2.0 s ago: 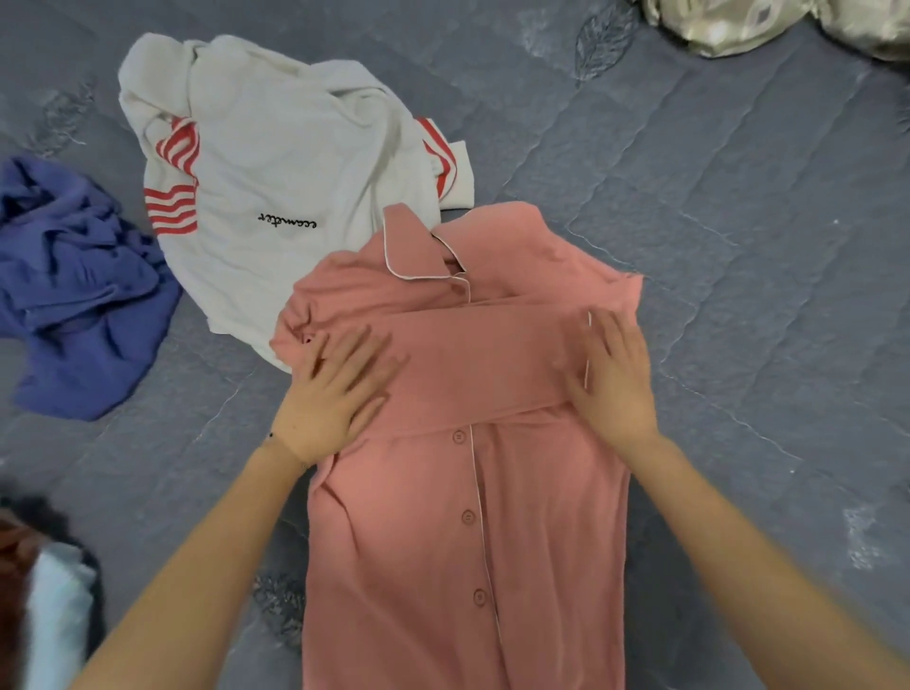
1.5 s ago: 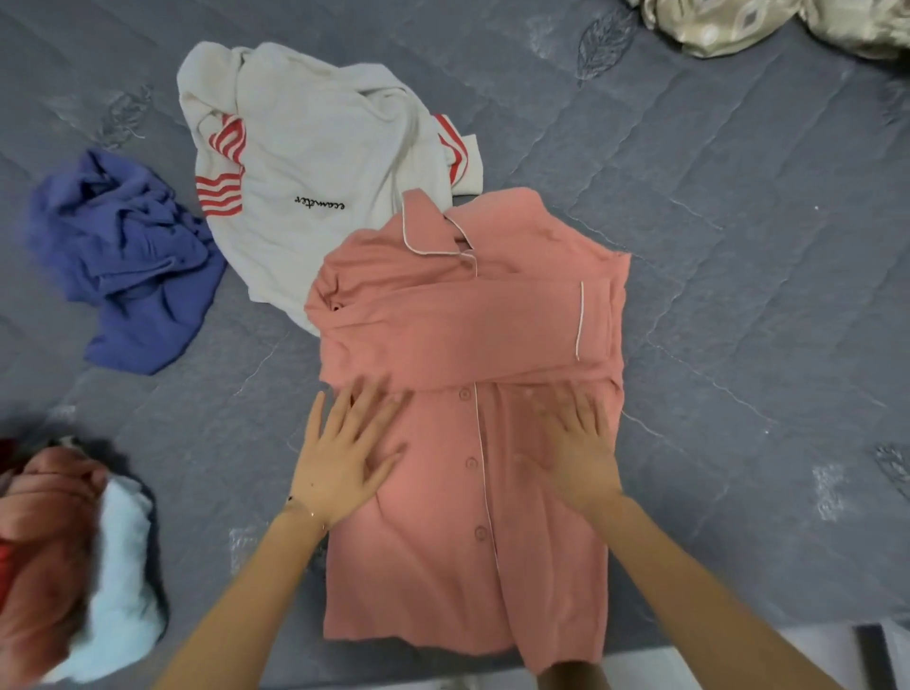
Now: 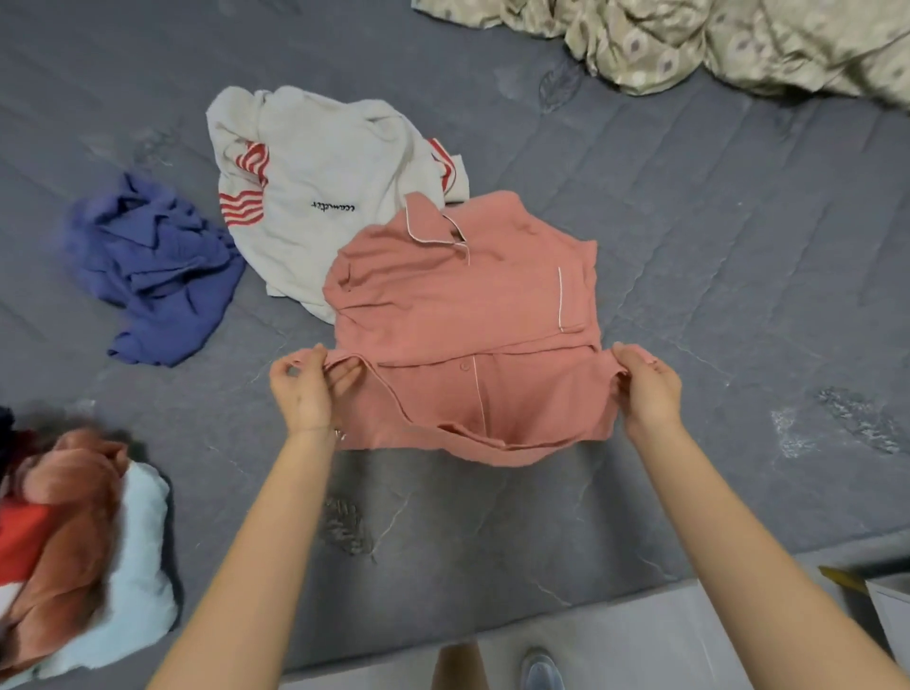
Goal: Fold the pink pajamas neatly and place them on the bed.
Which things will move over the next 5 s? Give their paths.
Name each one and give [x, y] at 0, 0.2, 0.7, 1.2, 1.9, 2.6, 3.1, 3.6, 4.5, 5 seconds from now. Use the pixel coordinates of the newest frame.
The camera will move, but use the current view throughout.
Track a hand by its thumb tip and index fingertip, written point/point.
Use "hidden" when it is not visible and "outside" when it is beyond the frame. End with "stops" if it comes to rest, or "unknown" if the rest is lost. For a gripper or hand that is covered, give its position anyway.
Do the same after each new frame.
pink pajama shirt: [469, 349] [465, 310] [463, 277] [460, 281] [461, 291] [415, 266] [390, 296] [393, 285] [400, 293] [413, 388]
left hand: [320, 347]/[306, 355] [316, 269]/[299, 271] [316, 211]/[308, 216] [442, 275]/[427, 238] [586, 353]/[584, 329] [417, 320]/[412, 321] [329, 370]/[330, 383] [412, 333]/[398, 303] [388, 353]/[381, 363] [337, 427]/[333, 423]
right hand: [611, 349]/[621, 355] [614, 274]/[623, 278] [594, 193]/[598, 195] [545, 258]/[565, 236] [564, 233]/[570, 234] [469, 193]/[466, 192] [334, 246]/[332, 252] [390, 263]/[388, 231] [433, 269]/[451, 255] [465, 383]/[487, 368]

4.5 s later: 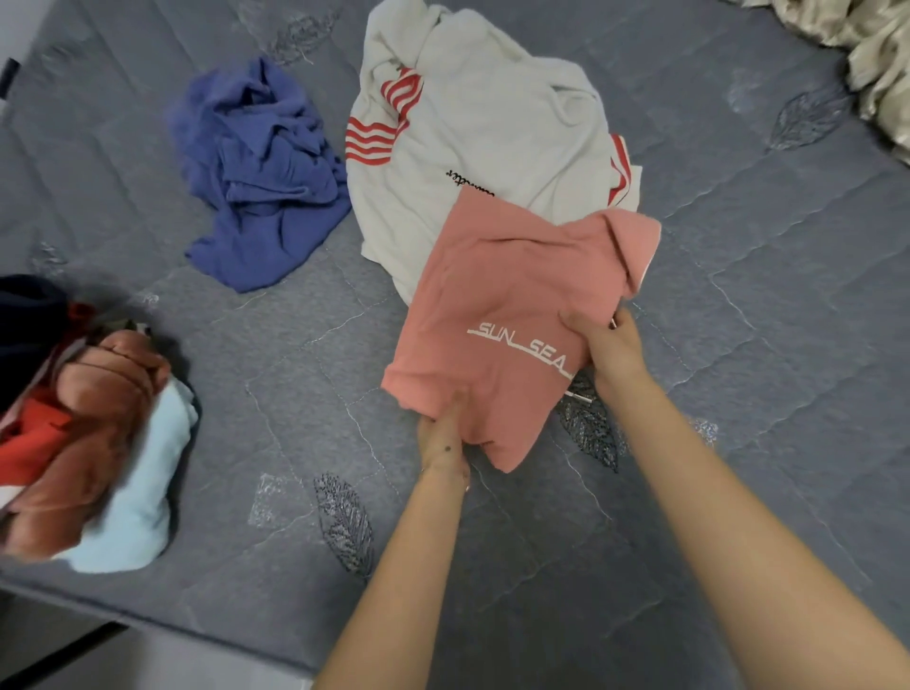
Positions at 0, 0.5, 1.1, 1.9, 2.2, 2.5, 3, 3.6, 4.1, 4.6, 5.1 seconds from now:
pink pajama shirt: [509, 324] [484, 439] [375, 448] [345, 463] [212, 482] outside outside outside outside outside outside
left hand: [467, 389]/[453, 390] [381, 455]/[378, 446] [281, 446]/[280, 429] [224, 482]/[218, 444] outside unknown
right hand: [559, 313]/[587, 300] [544, 468]/[572, 451] [462, 468]/[478, 462] [406, 496]/[414, 463] [243, 582]/[244, 530] unknown

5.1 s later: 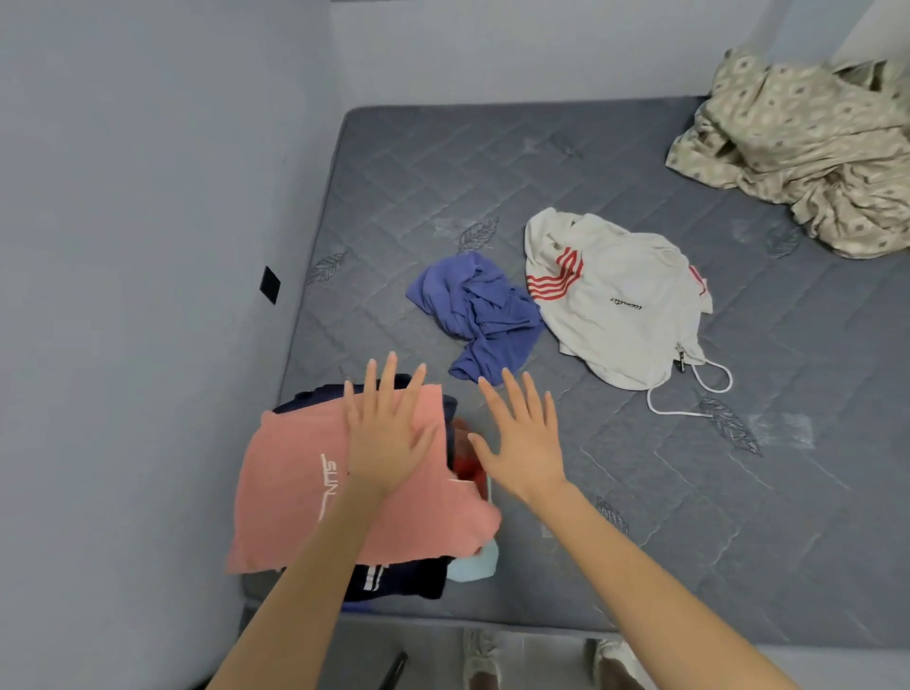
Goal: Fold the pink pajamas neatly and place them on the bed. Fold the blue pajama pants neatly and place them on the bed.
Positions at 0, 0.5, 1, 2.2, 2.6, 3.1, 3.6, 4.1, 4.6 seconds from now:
blue pajama pants: [486, 320] [486, 320] [486, 320] [675, 271] outside outside outside outside outside
left hand: [432, 419]/[417, 371] [555, 382]/[523, 350] [495, 334]/[479, 309] [635, 277]/[616, 286] [789, 117]/[824, 130] outside outside outside [871, 151]/[901, 167]
right hand: [473, 432]/[483, 381] [602, 371]/[611, 325] [536, 340]/[541, 312] [814, 160]/[822, 176] outside unknown

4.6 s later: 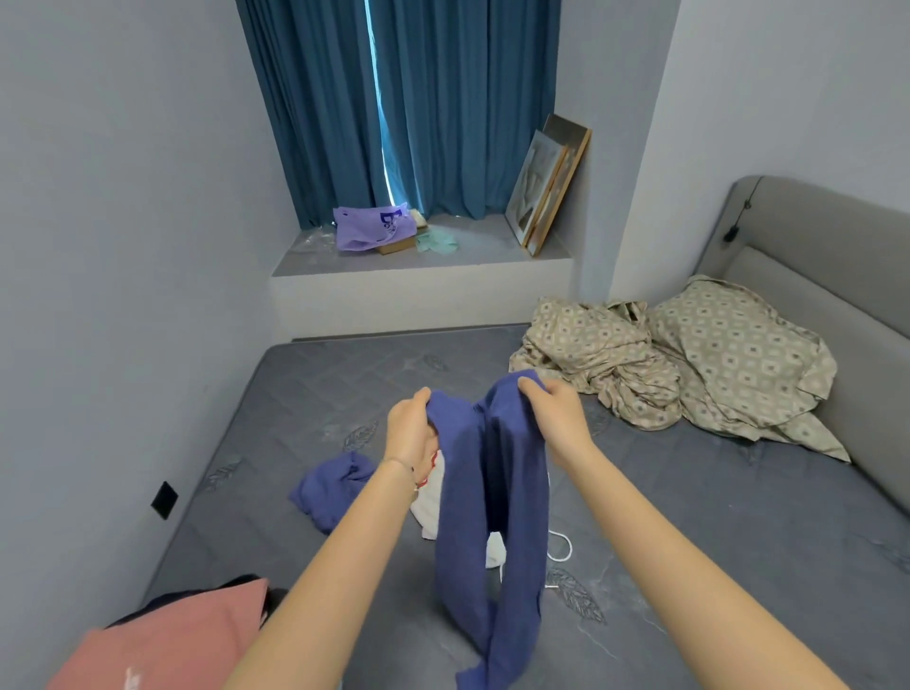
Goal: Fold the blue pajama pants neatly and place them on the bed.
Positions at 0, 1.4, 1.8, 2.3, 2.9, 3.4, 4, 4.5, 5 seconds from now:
blue pajama pants: [493, 512] [500, 440] [484, 459] [494, 451] [496, 454] [557, 523] [621, 575] [612, 589] [602, 583]
left hand: [429, 396]/[437, 404] [475, 316]/[481, 314] [515, 343]/[509, 332] [451, 490]/[460, 472] [401, 440]/[400, 448] [466, 485]/[467, 497] [543, 514]/[546, 525] [570, 523]/[565, 526] [577, 546]/[571, 524]
right hand: [521, 383]/[535, 398] [553, 318]/[542, 321] [497, 366]/[502, 351] [488, 320]/[503, 329] [609, 352]/[618, 371] [689, 487]/[696, 505] [710, 528]/[727, 545] [704, 553]/[720, 570] [643, 555]/[656, 538]

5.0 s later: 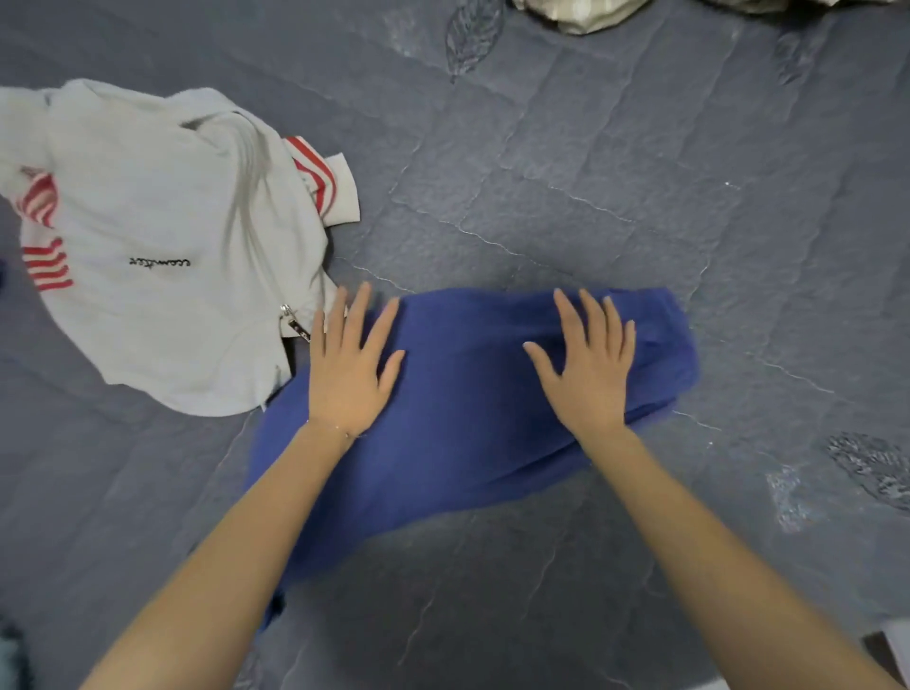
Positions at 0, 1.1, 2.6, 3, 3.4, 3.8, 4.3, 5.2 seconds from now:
blue pajama pants: [448, 405] [380, 443] [436, 417] [506, 390] [541, 384] [508, 394] [416, 430] [361, 434]
left hand: [397, 348]/[388, 303] [177, 576]/[167, 586] [375, 530]/[373, 534] [294, 475]/[272, 456] [423, 476]/[416, 426] [376, 446]/[376, 428] [158, 502]/[166, 527] [140, 520]/[116, 484]
right hand: [532, 341]/[565, 297] [205, 589]/[232, 530] [344, 475]/[348, 505] [616, 380]/[624, 415] [701, 395]/[694, 426] [452, 423]/[454, 406] [363, 485]/[349, 452] [406, 463]/[437, 407]

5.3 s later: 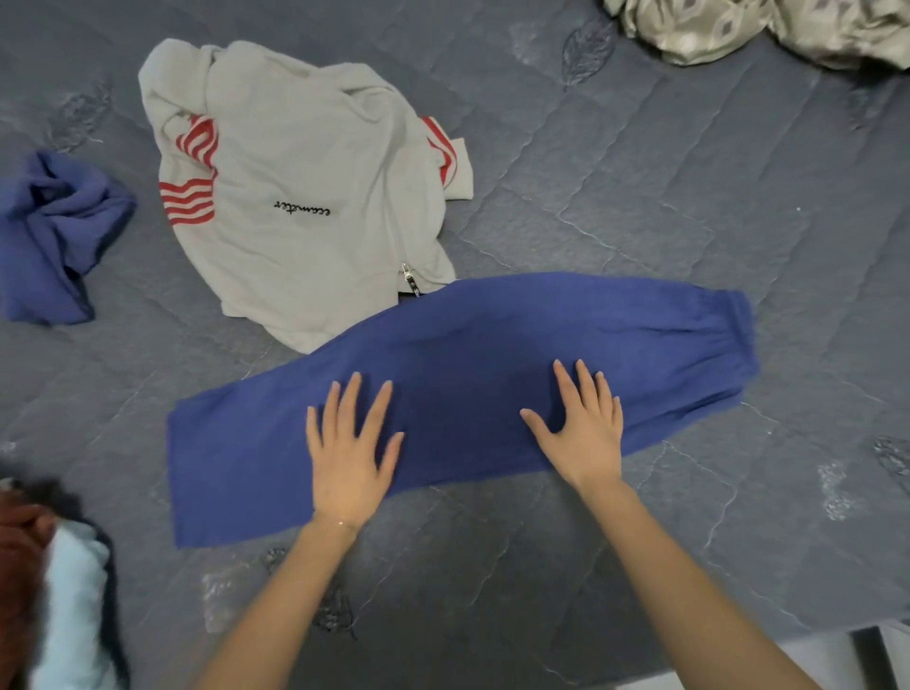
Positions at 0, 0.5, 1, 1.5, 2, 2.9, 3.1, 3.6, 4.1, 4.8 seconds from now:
blue pajama pants: [462, 387] [462, 387] [460, 386] [402, 410] [356, 425] [325, 434] [319, 433] [334, 439] [297, 446] [247, 469]
left hand: [395, 430]/[380, 385] [585, 390]/[569, 341] [578, 363]/[557, 320] [310, 431]/[272, 393] [182, 472]/[178, 462] [183, 458]/[165, 477] [167, 463]/[155, 476] [445, 488]/[431, 433] [368, 462]/[374, 457] [241, 506]/[196, 484]
right hand: [526, 406]/[561, 359] [663, 380]/[716, 335] [701, 359]/[735, 332] [449, 387]/[464, 345] [242, 488]/[237, 443] [426, 381]/[429, 394] [443, 371]/[452, 399] [421, 345]/[429, 341] [367, 346]/[387, 362] [281, 451]/[283, 406]

